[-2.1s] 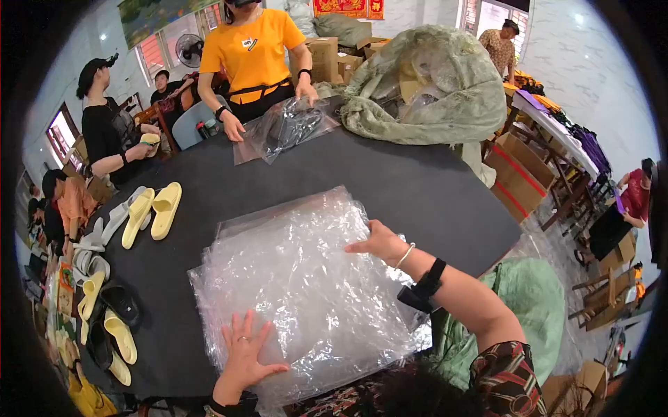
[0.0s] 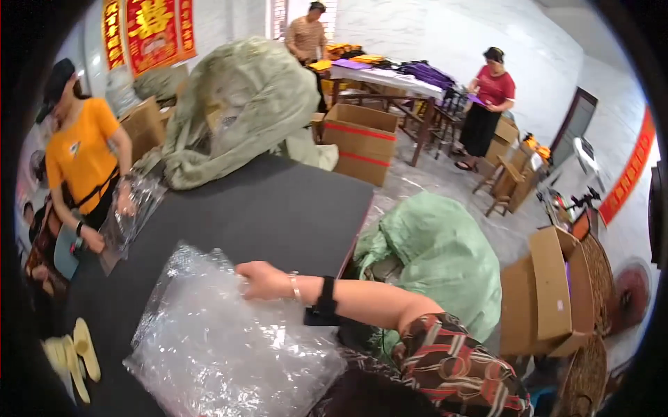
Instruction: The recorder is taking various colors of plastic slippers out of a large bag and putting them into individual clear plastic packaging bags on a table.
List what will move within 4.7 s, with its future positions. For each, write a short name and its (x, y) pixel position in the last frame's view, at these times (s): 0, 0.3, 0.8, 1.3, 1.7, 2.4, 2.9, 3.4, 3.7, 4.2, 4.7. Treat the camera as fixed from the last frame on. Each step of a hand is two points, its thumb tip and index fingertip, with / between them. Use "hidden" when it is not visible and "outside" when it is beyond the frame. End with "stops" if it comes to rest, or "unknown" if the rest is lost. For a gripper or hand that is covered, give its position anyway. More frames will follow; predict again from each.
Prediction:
left hand: outside (235, 416)/(204, 397) outside/(205, 403) (263, 373)/(230, 351) (285, 384)/(251, 361) (243, 393)/(220, 360) (213, 332)/(207, 308) (246, 381)/(221, 360) (251, 381)/(226, 359) (254, 382)/(226, 362) (247, 387)/(219, 367)
right hand: (249, 293)/(245, 278) (230, 266)/(214, 235) (239, 346)/(206, 317) (247, 342)/(213, 310) unknown

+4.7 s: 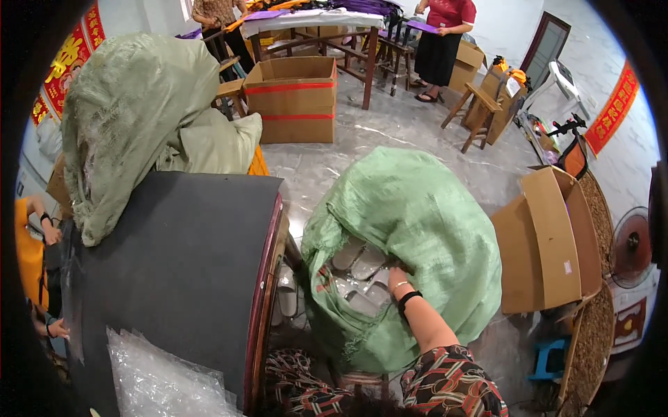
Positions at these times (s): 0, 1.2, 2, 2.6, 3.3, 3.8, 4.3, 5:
pair of pink slippers: hidden hidden (398, 284) (394, 281) (379, 261) (386, 254) (365, 221) (147, 335)
clear plastic bag: hidden hidden hidden hidden (378, 286) (388, 283) (376, 281) outside
right hand: (382, 282)/(385, 273) (391, 292)/(397, 273) (397, 292)/(400, 275) (397, 301)/(397, 279) (399, 288)/(398, 275) (412, 290)/(408, 289) (415, 301)/(406, 286) outside/(158, 413)

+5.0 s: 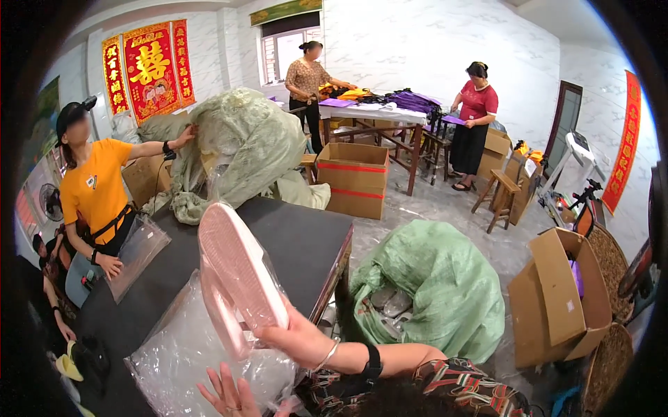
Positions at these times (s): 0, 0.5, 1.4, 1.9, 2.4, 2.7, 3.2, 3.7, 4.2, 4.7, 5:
pair of pink slippers: (240, 279) (268, 282) (239, 347) (241, 355) (234, 364) stops
clear plastic bag: (245, 302) (242, 330) (210, 389) (216, 378) (223, 360) (225, 352) (222, 358) (215, 371) stops
left hand: (288, 403)/(241, 378) (271, 384)/(259, 374) (197, 408)/(191, 402) outside/(181, 416) outside outside (156, 409)/(164, 405) (148, 407)/(159, 409) (160, 407)/(166, 402) (171, 412)/(181, 409) (163, 410)/(171, 407)
right hand: (256, 332)/(257, 291) (290, 333)/(273, 336) (257, 383)/(237, 376) (261, 383)/(243, 379) (275, 324)/(279, 310) (278, 324)/(281, 305) (281, 323)/(274, 304) (285, 315)/(281, 304) (294, 356)/(299, 346) (294, 344)/(292, 330) (281, 341)/(280, 329)

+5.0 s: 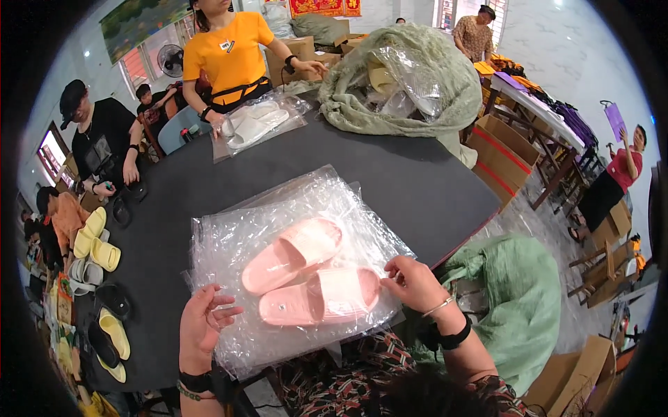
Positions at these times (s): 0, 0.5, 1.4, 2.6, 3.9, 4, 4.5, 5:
clear plastic bag: (299, 281) (298, 281) (290, 283) (291, 262) (298, 277) (293, 279) stops
left hand: (206, 289)/(217, 288) (188, 269)/(202, 266) (165, 271)/(188, 276) (179, 261)/(192, 261) (236, 351)/(232, 313) (236, 354)/(231, 313) (236, 344)/(233, 300) (231, 339)/(233, 305)
right hand: (384, 281)/(390, 269) (369, 281)/(372, 261) (327, 231)/(334, 227) (311, 204)/(313, 210) (374, 293)/(328, 233) (376, 294)/(328, 234) (380, 295)/(333, 237) (379, 297)/(335, 237)

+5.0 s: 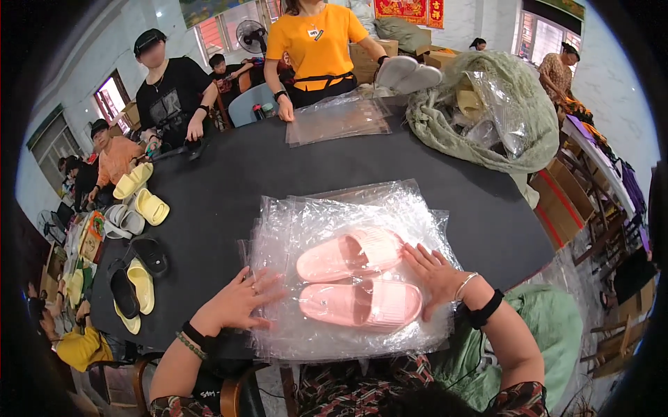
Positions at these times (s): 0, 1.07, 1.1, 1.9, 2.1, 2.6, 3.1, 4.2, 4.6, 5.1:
pair of pink slippers: (358, 279) (358, 279) (358, 279) (368, 275) (344, 285) (193, 238) (372, 252) (201, 294) (105, 249) (117, 247)
clear plastic bag: (350, 281) (348, 283) (348, 282) (353, 281) (354, 279) (350, 266) stops
left hand: (273, 327)/(286, 293) (299, 298)/(317, 270) (300, 297)/(318, 270) (360, 281)/(369, 266) (329, 287)/(338, 275) (181, 243)/(189, 226) (362, 250)/(359, 247) (206, 286)/(204, 284) (105, 240)/(102, 243) (347, 341)/(345, 301)
right hand: (429, 320)/(406, 252) (428, 320)/(406, 252) (426, 320)/(405, 252) (426, 319)/(406, 252) (425, 319)/(406, 252) (429, 317)/(404, 251) (408, 338)/(408, 303) (423, 330)/(416, 300) (423, 332)/(413, 300) (417, 331)/(414, 292)

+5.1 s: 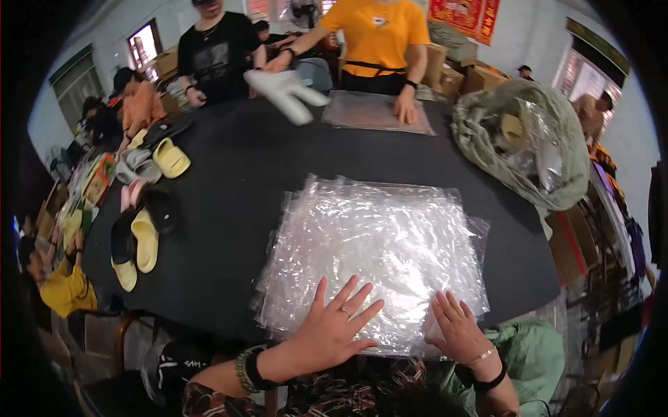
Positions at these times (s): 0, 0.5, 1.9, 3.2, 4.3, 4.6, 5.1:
black slippers in clear bag: hidden hidden hidden hidden (485, 409) (518, 391) (535, 393)
left hand: (373, 343)/(379, 302) (390, 338)/(388, 302) (391, 333)/(391, 300) (379, 327)/(379, 295) (385, 328)/(386, 294) (385, 332)/(393, 313) (385, 338)/(392, 324)
right hand: (430, 341)/(437, 302) (432, 340)/(434, 310) (483, 379)/(485, 382) (477, 394)/(496, 396) outside/(505, 415) outside/(525, 411) (547, 410)/(552, 410)

